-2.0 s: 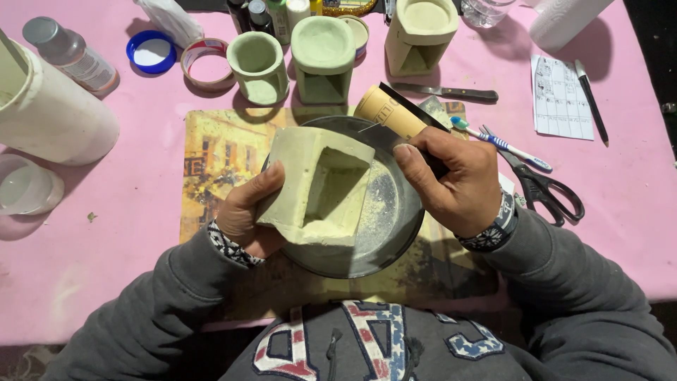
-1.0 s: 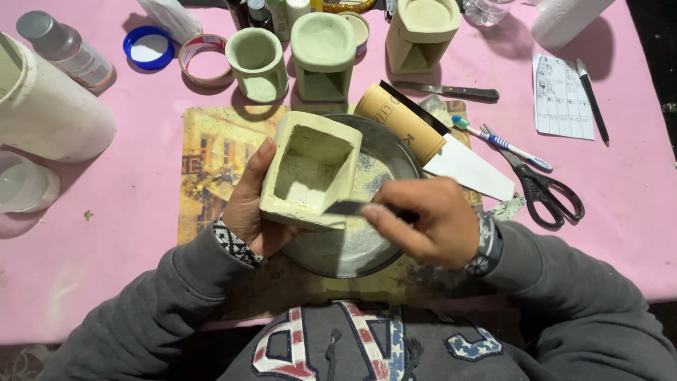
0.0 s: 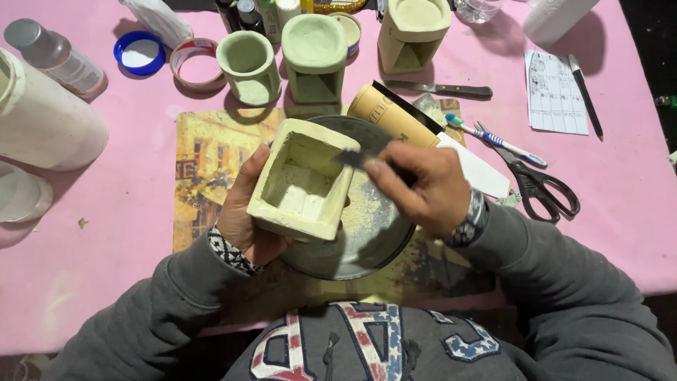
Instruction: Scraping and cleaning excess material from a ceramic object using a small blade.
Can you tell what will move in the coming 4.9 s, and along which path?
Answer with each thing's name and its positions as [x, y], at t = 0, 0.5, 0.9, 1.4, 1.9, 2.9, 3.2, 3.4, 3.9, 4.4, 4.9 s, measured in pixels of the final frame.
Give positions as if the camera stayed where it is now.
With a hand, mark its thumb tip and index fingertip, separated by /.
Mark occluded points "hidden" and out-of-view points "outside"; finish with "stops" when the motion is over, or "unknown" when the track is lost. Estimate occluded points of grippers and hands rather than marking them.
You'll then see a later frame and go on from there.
pale green square ceramic holder with rough edges: [305, 180] [301, 176] [303, 182] [295, 174] [301, 173] [298, 163] [288, 153] [284, 150] [282, 148] [283, 149] [282, 141]
utility knife with red handle: [353, 160] [340, 214] [359, 164] [356, 160] [350, 177] [358, 156] [355, 155] [354, 152] [352, 150] [345, 163] [342, 165]
left hand: [259, 145]/[319, 148] [246, 146]/[323, 149] [264, 151]/[328, 149] [246, 144]/[320, 140] [257, 155]/[313, 148] [271, 174]/[305, 146] [280, 182]/[278, 133] [282, 182]/[272, 128] [280, 178]/[271, 127] [283, 182]/[271, 127] [283, 174]/[269, 119]
right hand: [372, 168]/[383, 181] [363, 219]/[370, 220] [376, 175]/[385, 184] [375, 172]/[385, 183] [369, 187]/[377, 200] [378, 169]/[387, 186] [373, 166]/[384, 191] [369, 164]/[380, 190] [367, 165]/[376, 191] [361, 177]/[373, 202] [358, 177]/[370, 202]

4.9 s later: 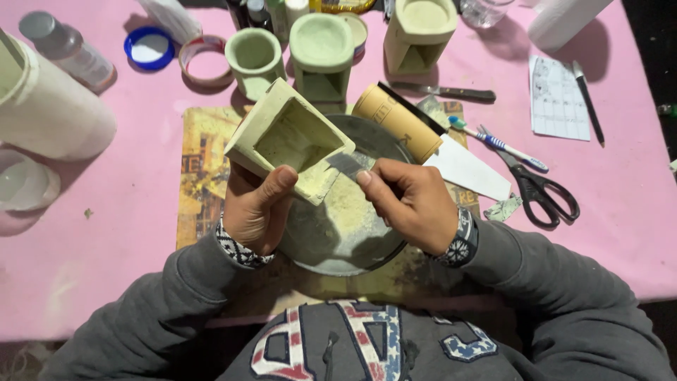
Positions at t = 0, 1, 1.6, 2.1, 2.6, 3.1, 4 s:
pale green square ceramic holder with rough edges: [289, 141] [310, 106] [306, 108] stops
utility knife with red handle: [347, 165] [343, 174] [375, 123] [377, 122] [373, 126] [363, 138] [372, 127]
left hand: [289, 173]/[276, 119] [309, 141]/[289, 79] [308, 139]/[290, 80] [305, 137]/[288, 78] [304, 135]/[287, 80] [302, 135]/[283, 80] [296, 131]/[288, 84]
right hand: [363, 177]/[375, 202] [363, 187]/[374, 205] [389, 140]/[395, 169] [390, 138]/[394, 167] [386, 142]/[391, 170] [377, 154]/[386, 183] [385, 144]/[390, 173]

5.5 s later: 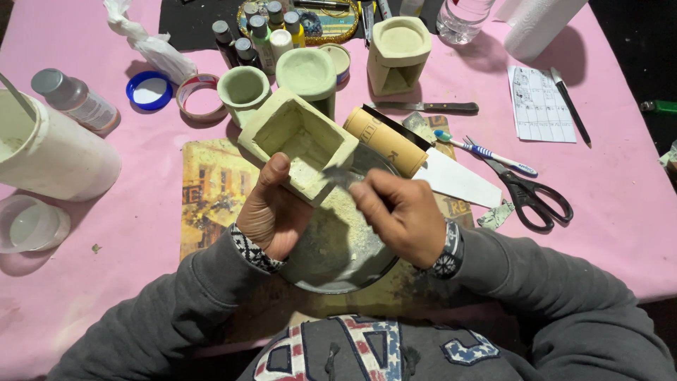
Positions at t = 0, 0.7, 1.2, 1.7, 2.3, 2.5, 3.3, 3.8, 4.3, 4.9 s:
utility knife with red handle: [341, 178] [359, 145] [354, 148] [355, 149] [334, 184] [337, 180] [348, 160] [342, 175] [345, 172] [350, 161]
left hand: [280, 158]/[305, 136] [282, 160]/[294, 132] [287, 160]/[284, 126] [291, 164]/[286, 126] [289, 162]/[283, 124] [288, 161]/[282, 125] [283, 160]/[290, 130] [286, 166]/[281, 122] [291, 171]/[271, 112] [297, 173]/[268, 109]
right hand: [355, 190]/[368, 211] [372, 161]/[380, 188] [367, 163]/[375, 187] [367, 164]/[376, 190] [349, 197]/[363, 214] [353, 192]/[365, 209] [360, 174]/[373, 199] [358, 188]/[375, 210] [359, 185]/[374, 204] [361, 174]/[374, 200]

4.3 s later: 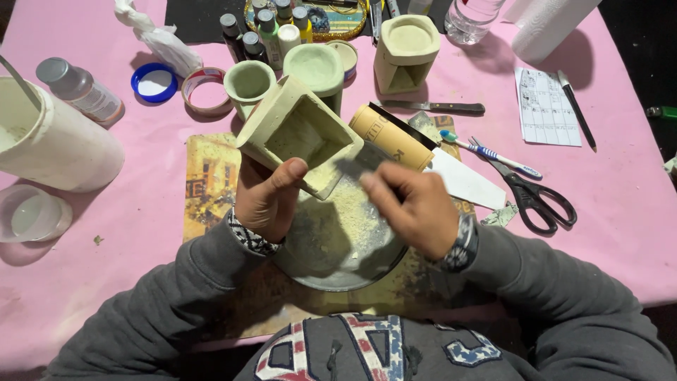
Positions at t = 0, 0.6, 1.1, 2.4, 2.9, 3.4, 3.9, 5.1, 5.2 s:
pale green square ceramic holder with rough edges: [298, 134] [299, 135] [308, 147] [301, 194] [310, 212] [313, 218] [307, 214] [311, 217] [313, 225]
utility knife with red handle: [352, 169] [358, 159] [381, 135] [389, 194] [363, 223] [363, 213] [354, 207] [355, 212] [357, 205]
left hand: [299, 167]/[279, 108] [305, 169]/[277, 105] [283, 159]/[289, 118] [263, 180]/[303, 170] [293, 200]/[330, 183] [306, 204]/[325, 174] [299, 203]/[318, 171] [302, 211]/[316, 178] [302, 213]/[318, 184]
right hand: [366, 183]/[380, 203] [368, 172]/[381, 199] [397, 149]/[400, 178] [396, 200]/[399, 192] [377, 229]/[396, 212] [369, 220]/[389, 204] [360, 215]/[378, 198] [356, 222]/[375, 207] [358, 215]/[379, 201]

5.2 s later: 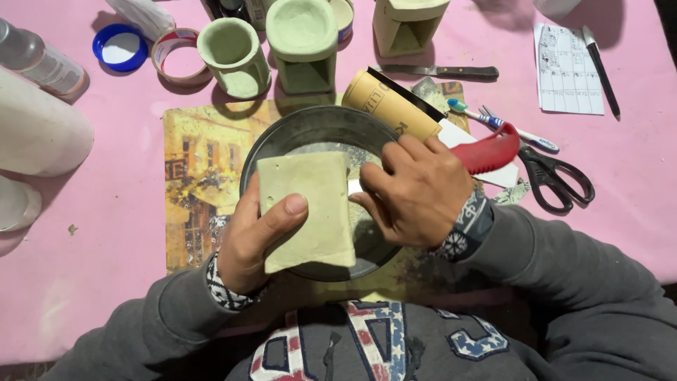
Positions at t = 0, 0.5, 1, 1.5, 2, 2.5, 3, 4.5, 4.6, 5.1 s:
utility knife with red handle: [355, 186] [356, 205] [356, 209] [351, 206] [356, 213] [357, 202] [356, 198] [359, 215] [360, 195] [358, 210]
right hand: [356, 198]/[379, 182] [358, 217]/[377, 200] [361, 220]/[378, 203] [355, 217]/[375, 202] [360, 222]/[377, 207] [358, 214]/[382, 203] [359, 210]/[381, 197] [361, 225]/[377, 211] [359, 205]/[378, 194] [360, 220]/[377, 206]

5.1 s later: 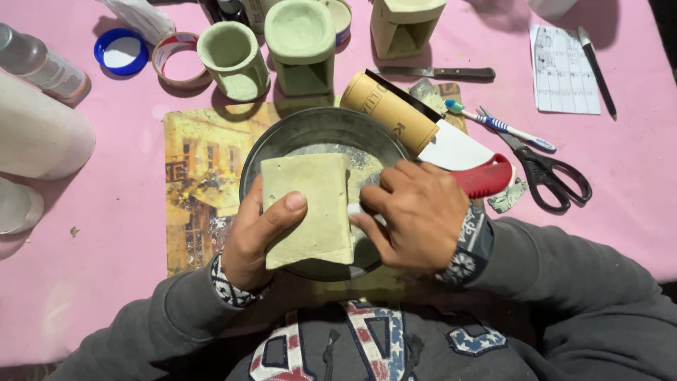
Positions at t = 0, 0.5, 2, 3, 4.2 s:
utility knife with red handle: [355, 210] [354, 219] [350, 197] [353, 203] [353, 204]
left hand: [294, 200]/[311, 169] [284, 190]/[308, 160] [282, 190]/[311, 162] [290, 189]/[316, 165] [289, 190]/[314, 165]
right hand: [357, 220]/[374, 206] [358, 229]/[380, 218] [357, 206]/[378, 198] [355, 212]/[377, 201] [356, 212]/[377, 202]

